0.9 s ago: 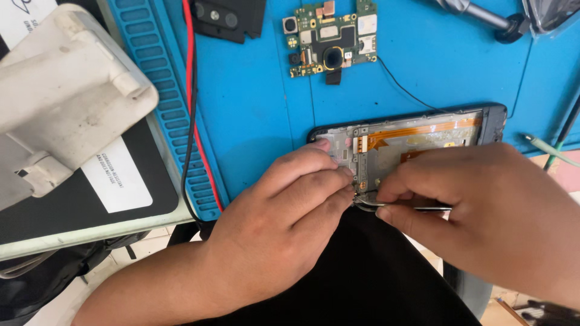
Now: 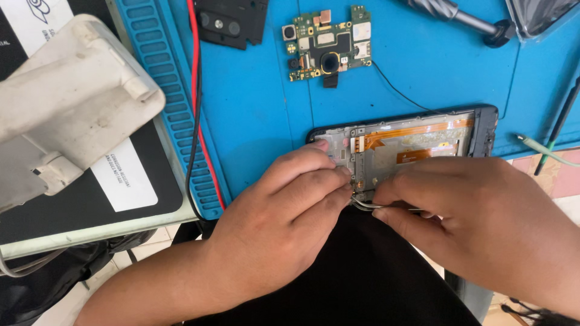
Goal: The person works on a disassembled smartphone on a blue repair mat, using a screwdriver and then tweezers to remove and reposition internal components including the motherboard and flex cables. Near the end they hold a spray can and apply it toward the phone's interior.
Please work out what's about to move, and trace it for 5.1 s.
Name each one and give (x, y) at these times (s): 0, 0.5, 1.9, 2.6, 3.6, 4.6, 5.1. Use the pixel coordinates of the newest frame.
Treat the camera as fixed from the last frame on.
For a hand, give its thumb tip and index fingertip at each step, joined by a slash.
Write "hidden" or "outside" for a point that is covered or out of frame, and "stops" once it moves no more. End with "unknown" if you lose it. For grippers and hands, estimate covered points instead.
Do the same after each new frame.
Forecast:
curved metal tweezers: (415, 210) (417, 203) (469, 195) (475, 73) stops
disassembled smartphone frame: (404, 154) (405, 154) (399, 156) (341, 139) (403, 107) (386, 144) (367, 146)
left hand: (342, 208)/(348, 192) (343, 208)/(348, 193) (347, 222)/(346, 188) (306, 176)/(302, 168) (336, 161)/(346, 147) unknown
right hand: (385, 219)/(389, 202) (389, 215)/(391, 202) (427, 199)/(423, 177) outside outside (407, 174)/(426, 105) (375, 203)/(408, 118)

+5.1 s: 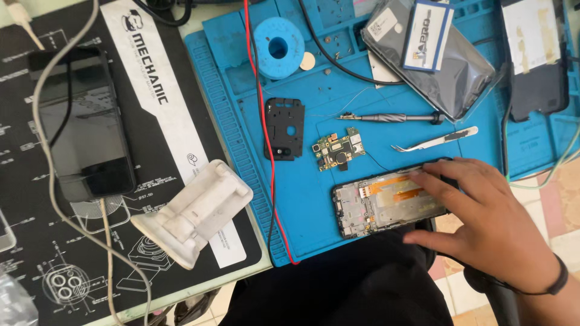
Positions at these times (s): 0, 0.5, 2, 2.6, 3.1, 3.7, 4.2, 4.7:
green spray can with red straw: hidden hidden (468, 288) (489, 294) (495, 289) (501, 287) stops
disassembled smartphone frame: (394, 199) (465, 245) (454, 249) (439, 243) (430, 240) (422, 236) stops
right hand: (411, 239)/(416, 178) (538, 272)/outside outside/(470, 272) outside/(479, 268) (480, 322)/(479, 257) (483, 320)/(483, 255) (486, 319)/(485, 253) (495, 321)/(490, 253)

